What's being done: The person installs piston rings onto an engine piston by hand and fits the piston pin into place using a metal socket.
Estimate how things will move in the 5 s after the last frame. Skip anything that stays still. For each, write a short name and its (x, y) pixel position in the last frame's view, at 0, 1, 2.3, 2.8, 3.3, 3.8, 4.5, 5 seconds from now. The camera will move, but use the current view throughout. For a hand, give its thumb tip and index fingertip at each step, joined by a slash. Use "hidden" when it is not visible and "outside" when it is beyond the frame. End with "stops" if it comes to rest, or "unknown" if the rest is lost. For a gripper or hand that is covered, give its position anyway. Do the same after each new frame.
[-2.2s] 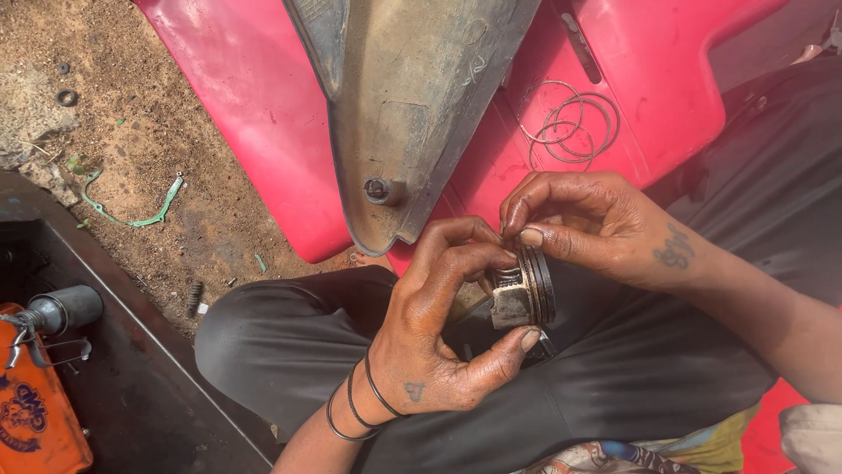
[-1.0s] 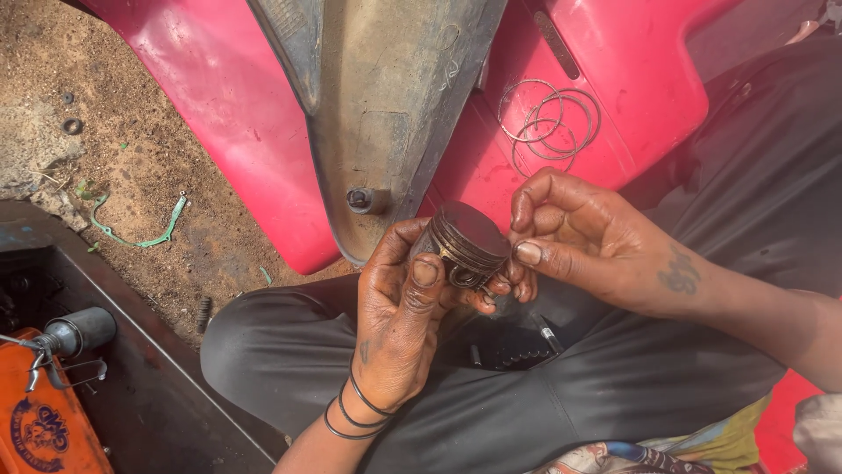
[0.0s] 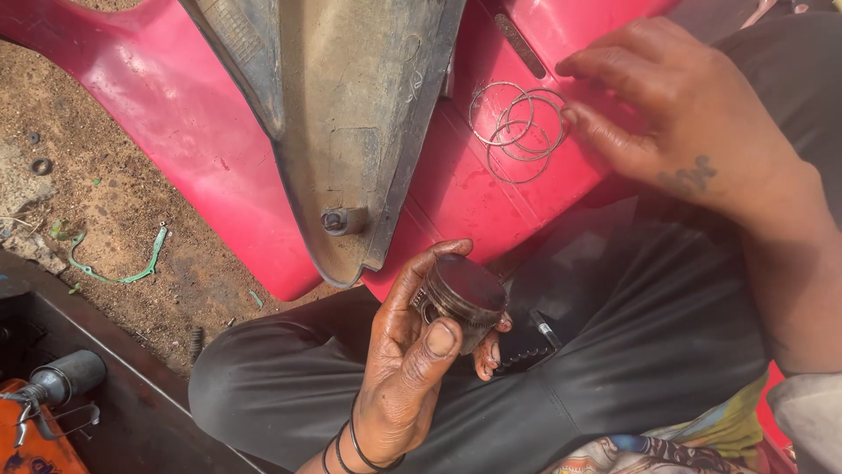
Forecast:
engine piston: (458, 300) (458, 273) (460, 279) (457, 281) (451, 287) (451, 287) (457, 292) (456, 292)
thin metal piston ring: (501, 113) (528, 194) (498, 261) (493, 265) (485, 270) (483, 272) (483, 280) (482, 280)
left hand: (446, 324)/(465, 244) (483, 306)/(452, 232) (486, 326)/(461, 233) (484, 328)/(462, 233) (473, 330)/(457, 237) (464, 326)/(456, 239) (465, 334)/(459, 246) (459, 327)/(461, 246)
right hand: (576, 118)/(575, 72) (556, 162)/(541, 153) (512, 237)/(496, 225) (504, 241)/(494, 225) (497, 245)/(492, 228) (492, 248)/(490, 231) (490, 252)/(489, 234) (490, 255)/(488, 235)

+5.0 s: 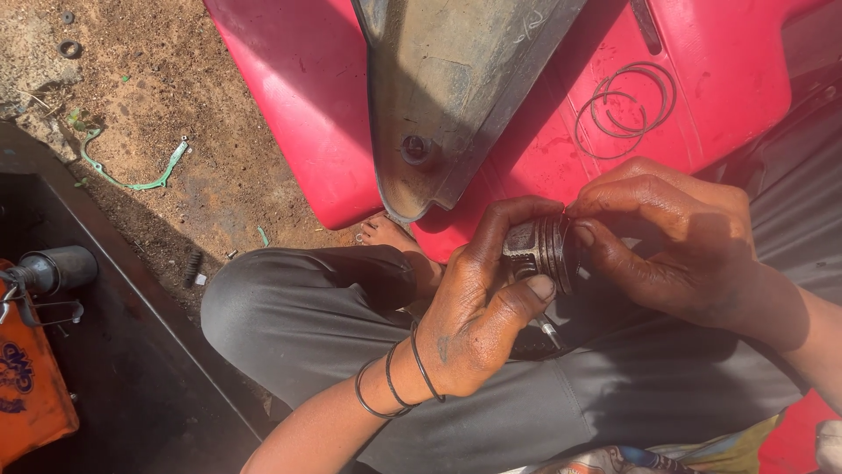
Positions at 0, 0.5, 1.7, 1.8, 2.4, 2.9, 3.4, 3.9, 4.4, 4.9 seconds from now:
engine piston: (541, 255) (545, 263) (534, 234) (530, 233) (533, 225) (536, 218) (536, 217) (542, 220) (546, 227) (545, 228)
thin metal piston ring: (563, 252) (566, 258) (549, 222) (545, 220) (548, 213) (548, 198) (552, 189) (552, 195) (548, 203) (545, 202)
left hand: (541, 290)/(554, 210) (536, 297)/(561, 215) (509, 235)/(536, 197) (505, 229)/(533, 193) (496, 210)/(536, 190) (491, 186)/(566, 221) (488, 186)/(563, 223) (505, 203)/(550, 178) (510, 208)/(551, 181) (500, 202)/(554, 186)
right hand: (581, 227)/(588, 205) (586, 239)/(592, 211) (576, 220)/(572, 210) (572, 217)/(570, 213) (572, 207)/(569, 216) (575, 199)/(568, 208) (582, 191)/(575, 202) (585, 191)/(576, 205) stops

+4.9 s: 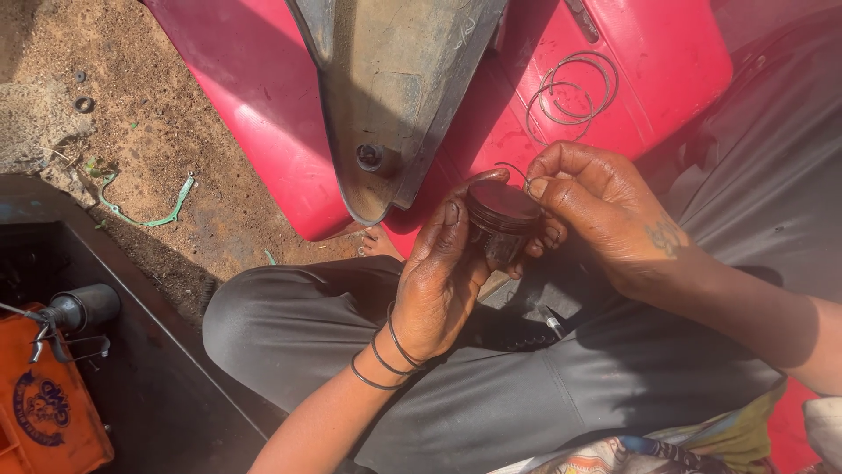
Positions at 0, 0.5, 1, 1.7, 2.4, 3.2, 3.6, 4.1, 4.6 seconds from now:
engine piston: (500, 221) (496, 224) (495, 220) (496, 217) (500, 237) (508, 253) (514, 252) (521, 258) (513, 253)
thin metal piston ring: (501, 196) (496, 215) (501, 208) (503, 207) (509, 237) (514, 261) (513, 263) (523, 265) (515, 255)
left hand: (450, 203)/(506, 180) (504, 236)/(498, 182) (485, 223)/(493, 186) (485, 228)/(494, 179) (506, 265)/(477, 167) (522, 287)/(488, 192) (525, 284)/(516, 223) (528, 291)/(513, 233) (510, 286)/(492, 220)
right hand: (537, 186)/(532, 197) (529, 199)/(531, 207) (539, 197)/(542, 214) (540, 189)/(550, 214) (544, 253)/(542, 237) (560, 283)/(558, 256) (569, 289)/(565, 266) (569, 285)/(562, 262) (538, 250)/(538, 241)

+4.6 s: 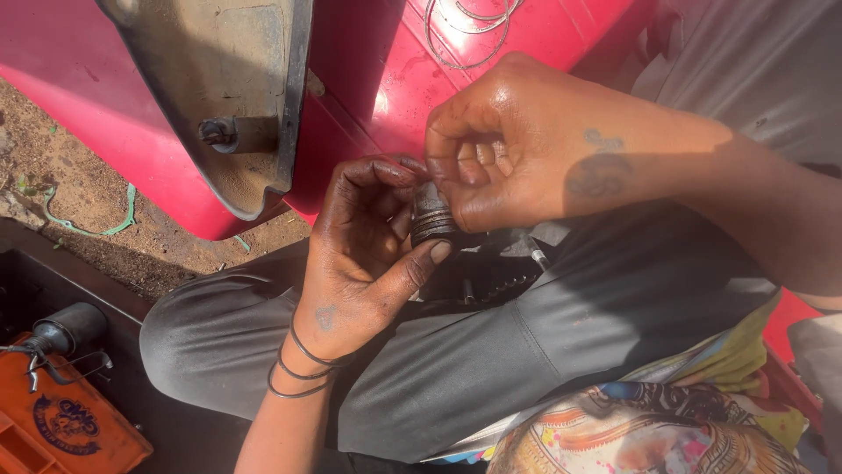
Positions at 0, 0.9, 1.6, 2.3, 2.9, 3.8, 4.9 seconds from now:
engine piston: (438, 217) (410, 239) (423, 235) (432, 225) (442, 227) (405, 194) (406, 188)
thin metal piston ring: (467, 26) (467, 26) (467, 26) (467, 26) (467, 26) (458, 55) (441, 188)
left hand: (442, 255)/(405, 183) (384, 253)/(371, 169) (420, 268)/(374, 185) (445, 276)/(380, 182) (421, 264)/(410, 177) (366, 213)/(426, 163) (386, 196)/(397, 112)
right hand: (464, 209)/(463, 198) (462, 277)/(403, 202) (491, 255)/(413, 208) (509, 248)/(458, 187) (514, 204)/(448, 106) (494, 68)/outside (462, 158)/(437, 88)

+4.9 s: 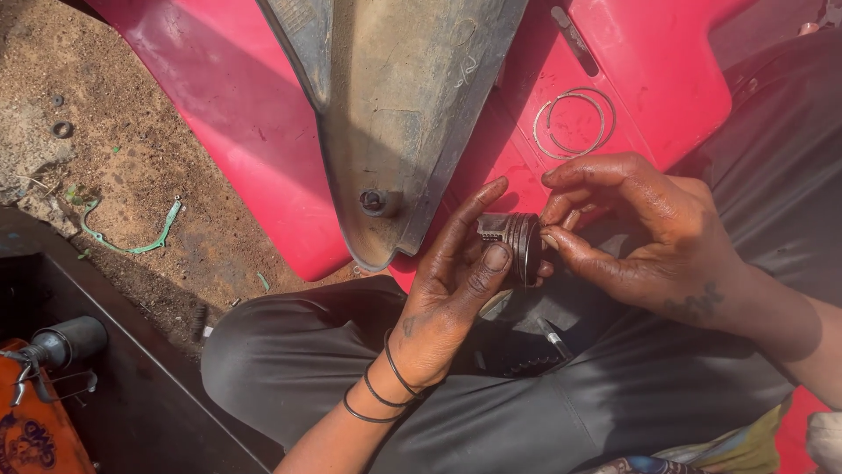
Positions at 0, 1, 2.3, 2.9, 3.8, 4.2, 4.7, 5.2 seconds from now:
engine piston: (508, 248) (514, 254) (509, 256) (512, 264) (518, 277) (515, 282) (515, 278) (522, 270)
thin metal piston ring: (533, 253) (534, 257) (526, 254) (531, 265) (539, 281) (538, 280) (535, 280) (546, 267)
left hand: (502, 251)/(502, 187) (531, 303)/(522, 203) (523, 283)/(521, 211) (527, 301)/(525, 198) (531, 306)/(539, 223) (527, 316)/(542, 218) (528, 319)/(539, 214) (525, 305)/(534, 210)
right hand: (557, 232)/(557, 178) (552, 252)/(568, 207) (545, 272)/(544, 250) (564, 283)/(545, 189) (566, 300)/(523, 228) (551, 298)/(527, 254) (565, 291)/(536, 256) (586, 306)/(540, 286)

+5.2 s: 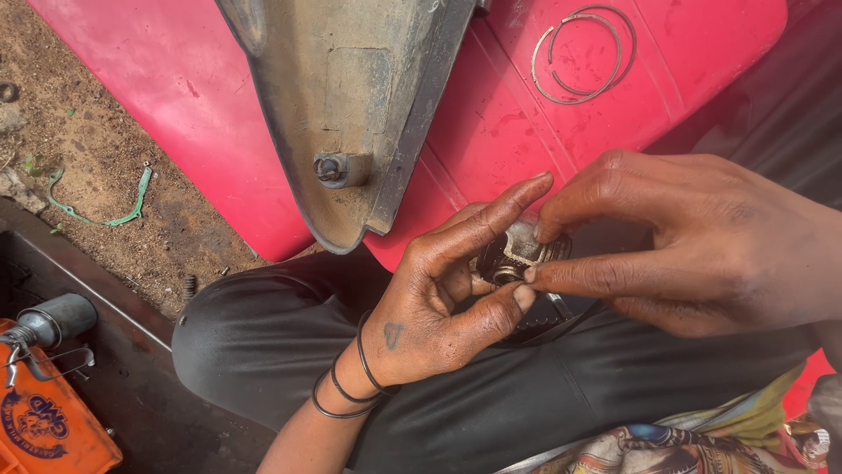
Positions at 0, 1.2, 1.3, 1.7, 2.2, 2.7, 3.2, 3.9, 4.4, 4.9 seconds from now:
engine piston: (521, 255) (507, 224) (504, 220) (506, 214) (500, 219) (498, 218) (504, 241) (492, 235) (502, 246) (503, 236)
thin metal piston ring: (550, 253) (527, 220) (526, 214) (525, 205) (513, 197) (510, 192) (515, 217) (506, 221) (515, 236) (515, 229)
left hand: (524, 297)/(536, 182) (514, 258)/(501, 175) (509, 253)/(497, 172) (492, 237)/(498, 169) (455, 200)/(510, 183) (440, 199)/(499, 176) (526, 279)/(500, 189) (478, 257)/(498, 181) (485, 250)/(520, 191) (481, 231)/(517, 189)
right hand: (596, 295)/(543, 279) (567, 207)/(564, 170) (563, 204)/(559, 167) (565, 198)/(560, 166) (551, 200)/(542, 176) (547, 190)/(520, 174) (550, 209)/(523, 183) (568, 246)/(558, 212) (563, 243)/(576, 220) (541, 258)/(577, 237)

